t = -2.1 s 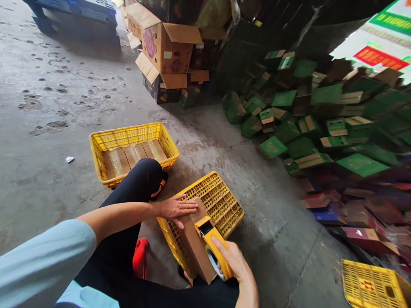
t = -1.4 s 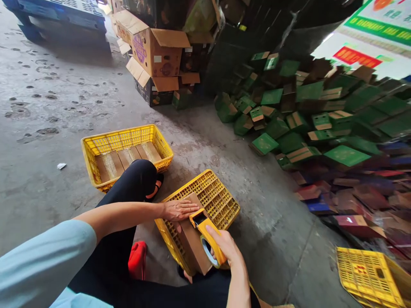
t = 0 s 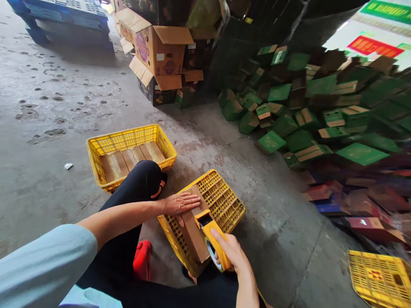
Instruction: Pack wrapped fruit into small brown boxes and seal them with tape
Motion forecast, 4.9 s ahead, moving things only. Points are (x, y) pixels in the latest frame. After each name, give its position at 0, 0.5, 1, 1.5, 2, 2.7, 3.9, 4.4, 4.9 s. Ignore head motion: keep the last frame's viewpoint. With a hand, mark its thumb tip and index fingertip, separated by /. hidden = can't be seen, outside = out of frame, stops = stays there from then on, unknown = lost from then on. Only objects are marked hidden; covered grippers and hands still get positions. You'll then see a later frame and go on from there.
yellow tape dispenser: (214, 240) (214, 240) (214, 241) (218, 251) (217, 253) (220, 263) (222, 253) (222, 259) (221, 260)
small brown cardboard box: (194, 224) (193, 224) (193, 223) (193, 225) (193, 225) (194, 224) (197, 212) stops
left hand: (188, 221)/(200, 204) (189, 233)/(204, 214) (188, 230)/(203, 213) (187, 234)/(204, 217) (192, 241)/(207, 221) (192, 236)/(206, 223) (194, 234)/(211, 217) (194, 239)/(211, 220) (196, 243)/(214, 226)
right hand: (213, 229)/(214, 243) (212, 227)/(213, 242) (213, 230)/(214, 245) (217, 239)/(217, 252) (214, 238)/(216, 254) (218, 248)/(220, 264) (222, 242)/(221, 256) (222, 244)/(221, 260) (221, 246)/(221, 261)

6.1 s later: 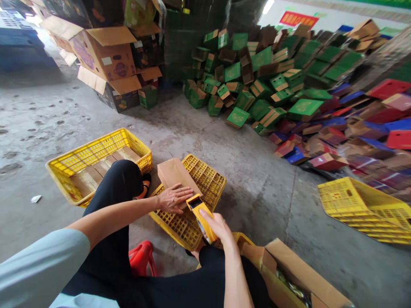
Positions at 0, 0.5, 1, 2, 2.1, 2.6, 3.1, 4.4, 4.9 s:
yellow tape dispenser: (203, 219) (200, 216) (205, 227) (206, 232) (206, 232) (205, 230) (207, 235) (205, 232) (209, 240)
left hand: (183, 215)/(195, 196) (181, 208)/(194, 193) (181, 208)/(193, 193) (181, 210)/(196, 201) stops
right hand: (201, 210)/(202, 222) (197, 207)/(197, 218) (203, 217)/(203, 230) (205, 224)/(205, 237) (204, 223)/(205, 237) (202, 219)/(204, 234) (206, 224)/(206, 241) (204, 222)/(204, 239) (207, 228)/(206, 243)

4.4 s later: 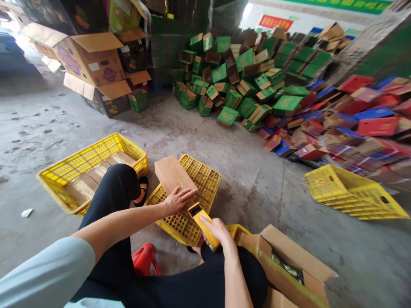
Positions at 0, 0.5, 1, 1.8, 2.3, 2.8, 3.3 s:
yellow tape dispenser: (204, 225) (208, 232) (204, 227) (201, 218) (200, 216) (210, 222) (232, 235)
small brown cardboard box: (175, 179) (174, 180) (173, 179) (175, 179) (177, 183) (176, 184) (192, 216)
left hand: (179, 213)/(193, 200) (179, 214)/(194, 201) (180, 212)/(194, 200) (181, 211)/(194, 198) (169, 164)/(165, 158) (169, 164)/(161, 169) (175, 190)/(177, 203)
right hand: (202, 216)/(204, 232) (205, 221)/(206, 236) (201, 217)/(203, 232) (194, 206)/(195, 218) (194, 206)/(195, 217) unknown

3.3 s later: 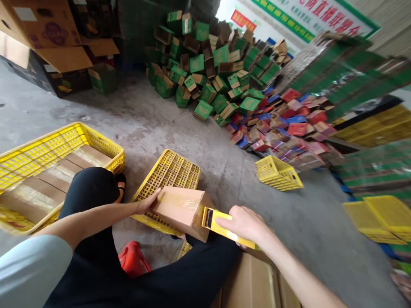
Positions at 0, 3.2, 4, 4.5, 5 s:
yellow tape dispenser: (226, 227) (218, 233) (222, 239) (211, 238) (201, 226)
small brown cardboard box: (182, 210) (177, 205) (180, 207) (175, 210) (167, 199)
left hand: (165, 188)/(165, 199) (175, 231)/(190, 206) (177, 237)/(194, 212) (185, 209)/(189, 186) (159, 174)/(163, 184)
right hand: (220, 218)/(231, 231) (217, 227)/(220, 239) (220, 233)/(221, 242) (207, 226)/(211, 238) (195, 215)/(201, 227)

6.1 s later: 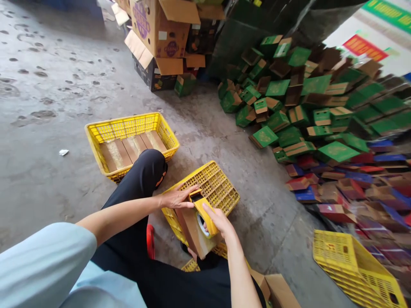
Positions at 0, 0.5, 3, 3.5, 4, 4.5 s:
yellow tape dispenser: (204, 214) (209, 226) (208, 234) (211, 235) (213, 236) (213, 241)
small brown cardboard box: (195, 227) (194, 227) (194, 223) (195, 219) (197, 212) (195, 214)
left hand: (194, 207)/(200, 186) (191, 217)/(201, 194) (194, 209)/(200, 201) (187, 218)/(200, 207) (188, 210)/(200, 201) (189, 223)/(203, 216)
right hand: (203, 202)/(201, 213) (208, 216)/(208, 228) (207, 224)/(209, 238) (210, 226)/(211, 237) (213, 229)/(212, 239) (213, 232)/(213, 246)

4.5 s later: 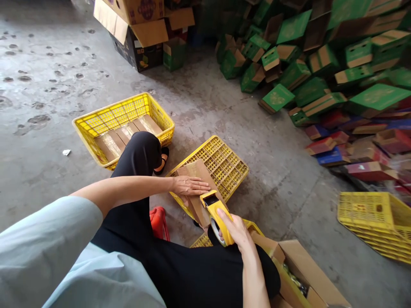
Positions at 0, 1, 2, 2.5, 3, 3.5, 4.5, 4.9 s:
yellow tape dispenser: (218, 217) (220, 222) (221, 210) (222, 222) (221, 222) (225, 230) (214, 225) (211, 227)
small brown cardboard box: (198, 192) (201, 189) (211, 177) (210, 178) (210, 178) (212, 178) (215, 173) (215, 174)
left hand: (192, 202)/(207, 194) (198, 203)/(213, 194) (202, 195)/(220, 184) (201, 197)/(220, 186) (204, 201)/(220, 195) (206, 206)/(223, 194) (206, 198)/(220, 185) (204, 197)/(221, 191)
right hand: (217, 208)/(219, 222) (221, 214)/(220, 226) (224, 203)/(218, 214) (225, 214)/(220, 224) (223, 215)/(219, 222) (227, 222)/(221, 230) (218, 219)/(208, 224) (216, 223)/(204, 226)

